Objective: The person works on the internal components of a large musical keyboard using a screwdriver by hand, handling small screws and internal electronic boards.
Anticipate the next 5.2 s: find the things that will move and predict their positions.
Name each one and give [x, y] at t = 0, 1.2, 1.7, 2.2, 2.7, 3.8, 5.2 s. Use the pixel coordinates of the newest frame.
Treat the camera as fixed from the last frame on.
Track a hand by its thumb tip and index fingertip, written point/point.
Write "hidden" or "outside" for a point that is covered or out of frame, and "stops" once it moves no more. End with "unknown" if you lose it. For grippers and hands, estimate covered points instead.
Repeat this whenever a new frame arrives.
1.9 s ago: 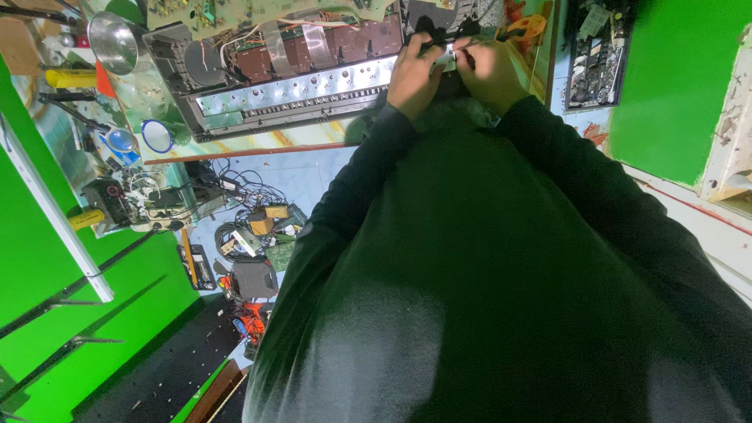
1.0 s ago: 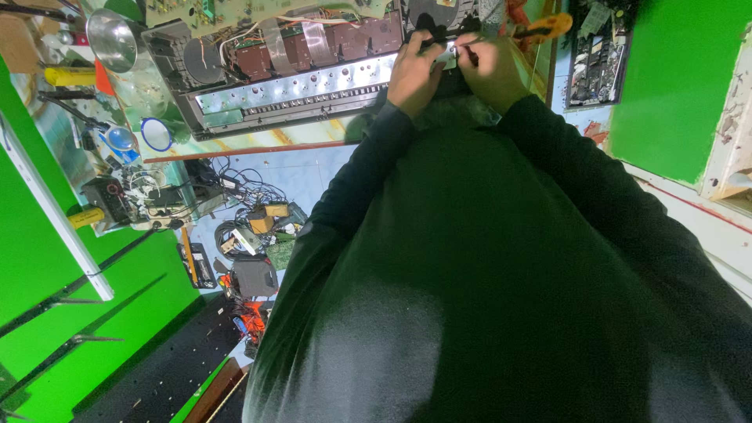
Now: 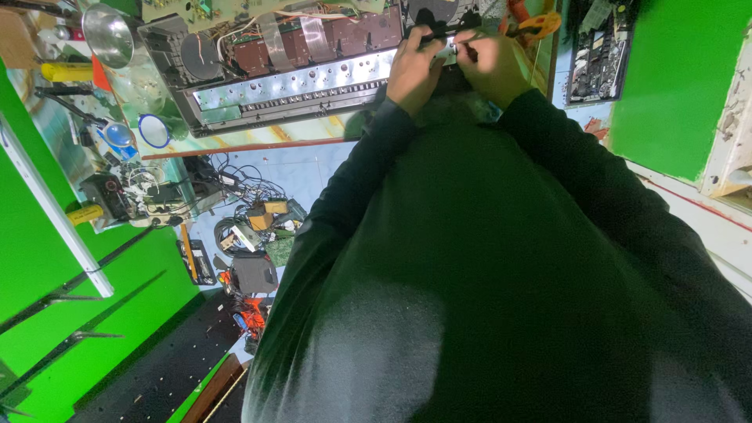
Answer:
orange and black screwdriver: [525, 31] [510, 26] [493, 37] [480, 61] [472, 34] [482, 33] [502, 28]
left hand: [440, 58]/[442, 41] [438, 57]/[441, 40] [488, 57]/[487, 22] [467, 67]/[463, 43] [471, 51]/[473, 25] [473, 52]/[475, 21] [477, 51]/[480, 25]
right hand: [460, 50]/[458, 53] [458, 46]/[455, 41] [460, 50]/[456, 44] [470, 67]/[472, 44] [468, 40]/[479, 21] [479, 42]/[491, 15] [487, 38]/[496, 5]

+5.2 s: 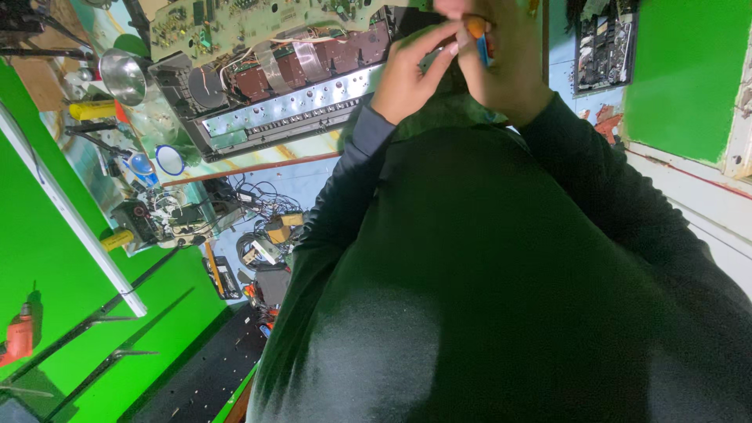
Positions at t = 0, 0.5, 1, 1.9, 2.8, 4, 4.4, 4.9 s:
orange and black screwdriver: [472, 28] [447, 29] [460, 21] stops
right hand: [455, 40]/[459, 7] [456, 34]/[450, 14] [454, 32]/[452, 16] [451, 29]/[445, 9] stops

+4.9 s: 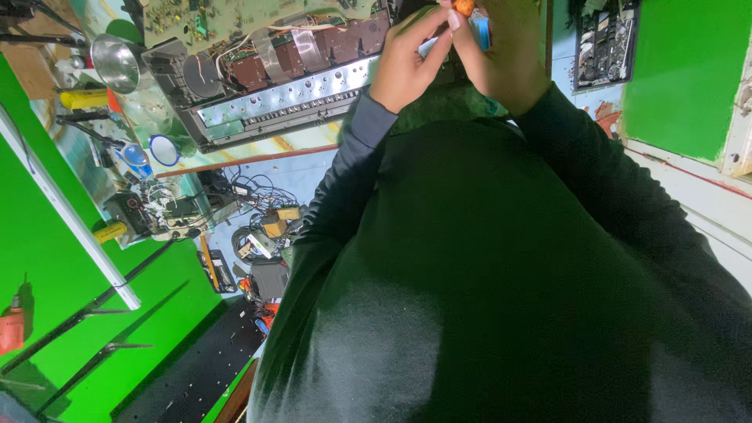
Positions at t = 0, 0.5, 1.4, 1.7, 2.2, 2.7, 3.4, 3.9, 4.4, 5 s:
orange and black screwdriver: [463, 7] [463, 7] [464, 7] [464, 7] [417, 9] [421, 32] [422, 35] [423, 34] stops
left hand: [452, 34]/[453, 9] [450, 35]/[452, 11] [451, 34]/[453, 9] [450, 33]/[450, 9] [428, 14]/[426, 5] [422, 48]/[418, 49] [421, 50]/[415, 44] [423, 51]/[419, 49] stops
right hand: [454, 17]/[449, 1] [455, 17]/[450, 7] [458, 15]/[451, 5] [457, 15]/[452, 3] [460, 11]/[462, 5] [449, 67]/[445, 50] [448, 65]/[443, 48] [448, 67]/[443, 50] [451, 53]/[450, 45] [446, 50]/[447, 45]

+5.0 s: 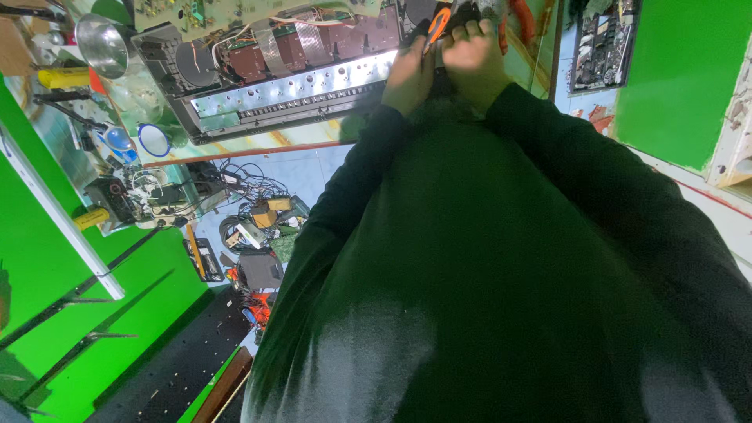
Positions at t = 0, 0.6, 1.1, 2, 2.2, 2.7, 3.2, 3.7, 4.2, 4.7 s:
orange and black screwdriver: [435, 32] [433, 29] [433, 29] [433, 33] [432, 33] [433, 40] [345, 30] [222, 176] [180, 294] [190, 285]
left hand: [433, 49]/[428, 45] [431, 48]/[427, 42] [431, 48]/[426, 36] [433, 47]/[431, 48] [433, 52]/[431, 49] [436, 57]/[435, 56] [318, 36]/[369, 42] [200, 191]/[241, 181] [176, 304]/[196, 291] [187, 275]/[203, 275]
right hand: [453, 49]/[454, 44] [441, 53]/[447, 59] [446, 47]/[452, 57] [449, 55]/[450, 36] [451, 60]/[452, 35] [448, 64]/[449, 56] [392, 91]/[387, 77] [282, 203]/[260, 193] [219, 303]/[209, 301] [164, 286]/[157, 284]

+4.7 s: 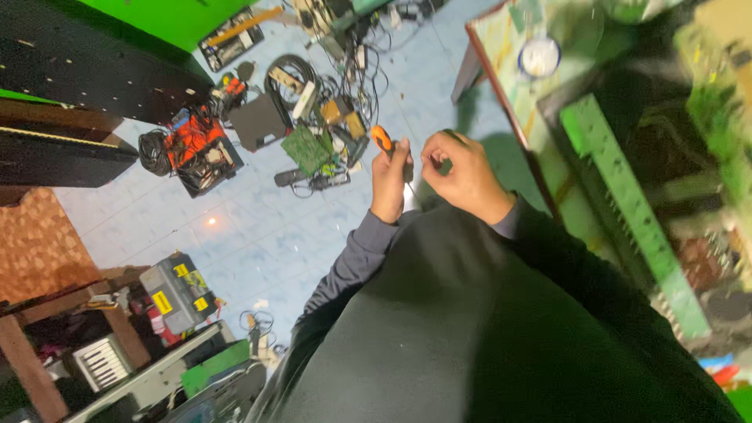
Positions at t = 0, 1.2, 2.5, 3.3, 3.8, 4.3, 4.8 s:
orange and black screwdriver: [388, 148] outside [617, 57] [649, 113] [657, 137] [662, 172] [708, 145]
left hand: [401, 143]/[406, 160] outside [607, 71]/[589, 76] [641, 122]/[621, 125] [655, 134]/[638, 137] [662, 154]/[659, 162] [687, 140]/[667, 149]
right hand: [425, 161]/[430, 156] outside [601, 82]/[603, 86] [606, 127]/[612, 134] [622, 125]/[627, 132] [639, 126]/[642, 130] [643, 126]/[645, 126]

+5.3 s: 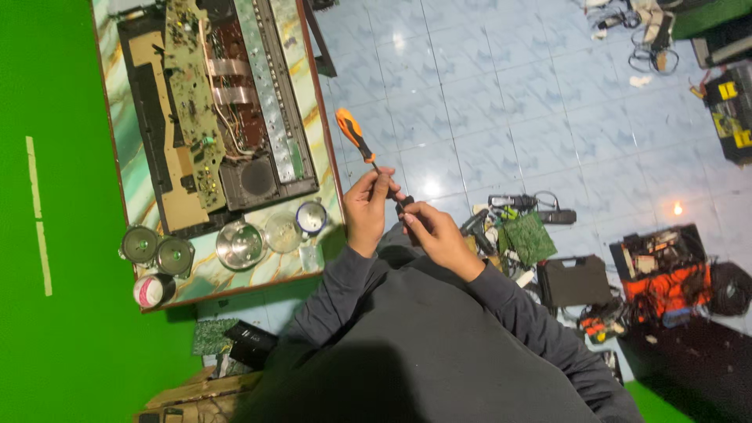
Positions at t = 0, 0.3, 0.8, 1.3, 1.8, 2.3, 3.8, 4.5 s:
orange and black screwdriver: [362, 146] [360, 147] [381, 145] [330, 172] [375, 130] [362, 51] outside [371, 18]
left hand: [384, 178]/[393, 172] [382, 175]/[395, 166] [386, 177]/[399, 180] [365, 208]/[360, 198] [384, 173]/[384, 156] [377, 77]/[370, 60] [386, 64]/[368, 48] [377, 6]/[339, 1]
right hand: [406, 218]/[402, 219] [407, 212]/[400, 207] [399, 221]/[396, 216] [385, 229]/[392, 220] [406, 190]/[399, 186] [401, 102]/[400, 98] [373, 27]/[371, 20] [370, 34]/[368, 31]

